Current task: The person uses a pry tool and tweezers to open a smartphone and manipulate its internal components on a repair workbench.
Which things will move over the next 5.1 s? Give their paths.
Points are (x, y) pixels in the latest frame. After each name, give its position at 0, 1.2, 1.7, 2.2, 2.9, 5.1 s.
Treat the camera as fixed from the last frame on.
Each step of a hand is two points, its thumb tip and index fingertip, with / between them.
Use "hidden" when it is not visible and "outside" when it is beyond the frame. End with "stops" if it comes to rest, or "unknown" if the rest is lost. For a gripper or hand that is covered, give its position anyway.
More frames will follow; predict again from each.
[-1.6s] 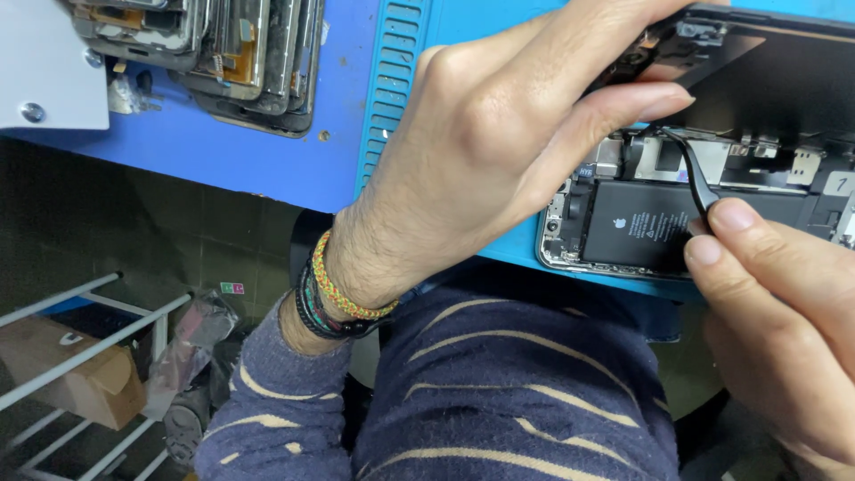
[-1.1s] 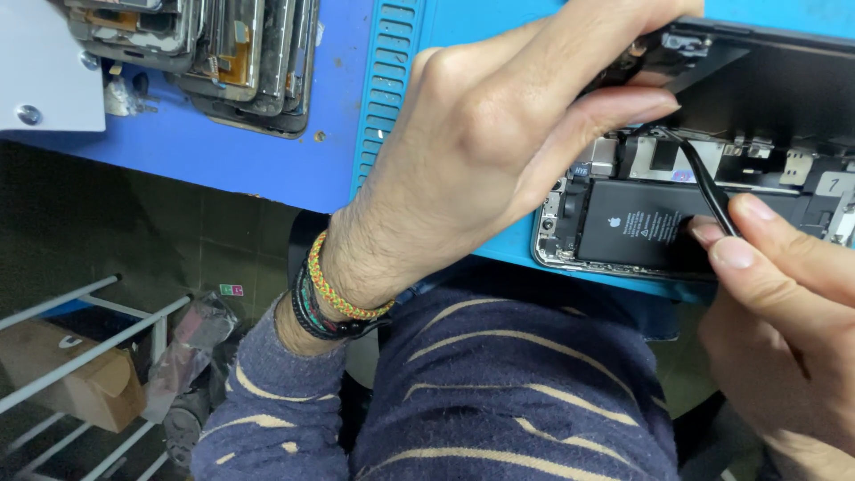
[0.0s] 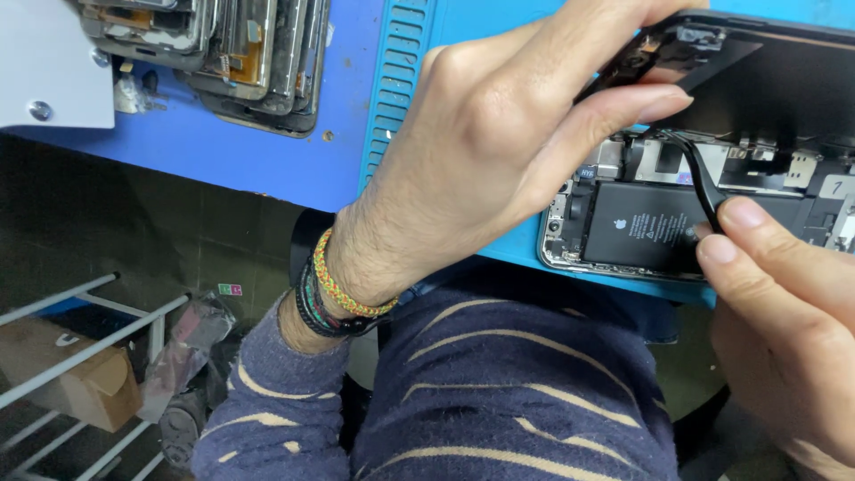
black curved tweezers: (715, 218) (779, 231) (766, 234) (829, 314) outside outside
opened smartphone's black display panel: (775, 83) (797, 68) (797, 53) (823, 56) outside (809, 98)
left hand: (609, 121)/(622, 26) (611, 92)/(615, 2) (617, 89)/outside (618, 81)/(624, 7) (651, 106)/(655, 2) (671, 123)/(702, 55)
right hand: (732, 275)/(728, 253) (764, 271)/(786, 272) (765, 288)/(777, 281) (842, 376)/outside outside outside

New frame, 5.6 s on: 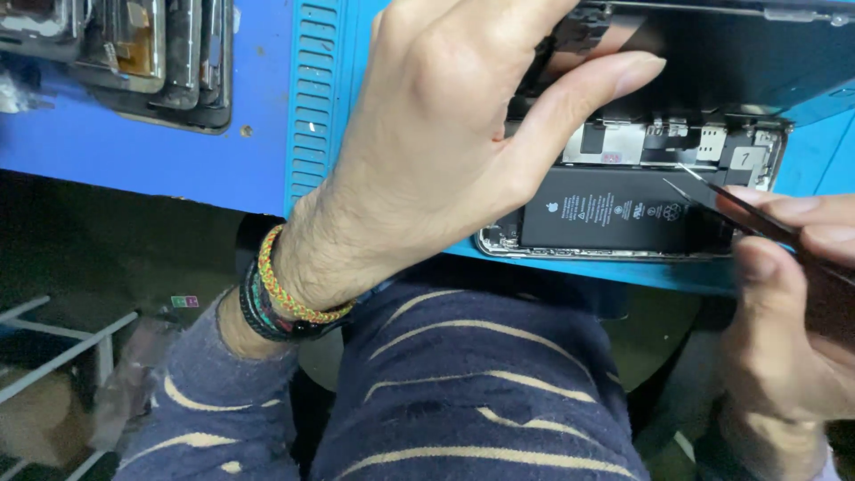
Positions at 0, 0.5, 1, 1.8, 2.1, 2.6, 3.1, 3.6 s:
black curved tweezers: (775, 232) (771, 227) (695, 237) (711, 226) (712, 202) (704, 196) (703, 198) (690, 220)
opened smartphone's black display panel: (701, 61) (693, 65) (684, 60) (679, 55) (668, 54) (655, 56) (656, 59) (663, 57)
left hand: (602, 89)/(582, 40) (620, 79)/(579, 50) (591, 71)/(577, 34) (586, 87)/(585, 30) (578, 82)/(575, 28) (578, 85)/(571, 36) (577, 89)/(572, 33) (595, 78)/(572, 34)
right hand: (741, 258)/(781, 256) (757, 251)/(781, 237) (659, 241)/(681, 221) (675, 234)/(700, 221) (659, 201)/(692, 179) (651, 191)/(681, 169) (650, 172)/(680, 174) (653, 220)/(677, 211)

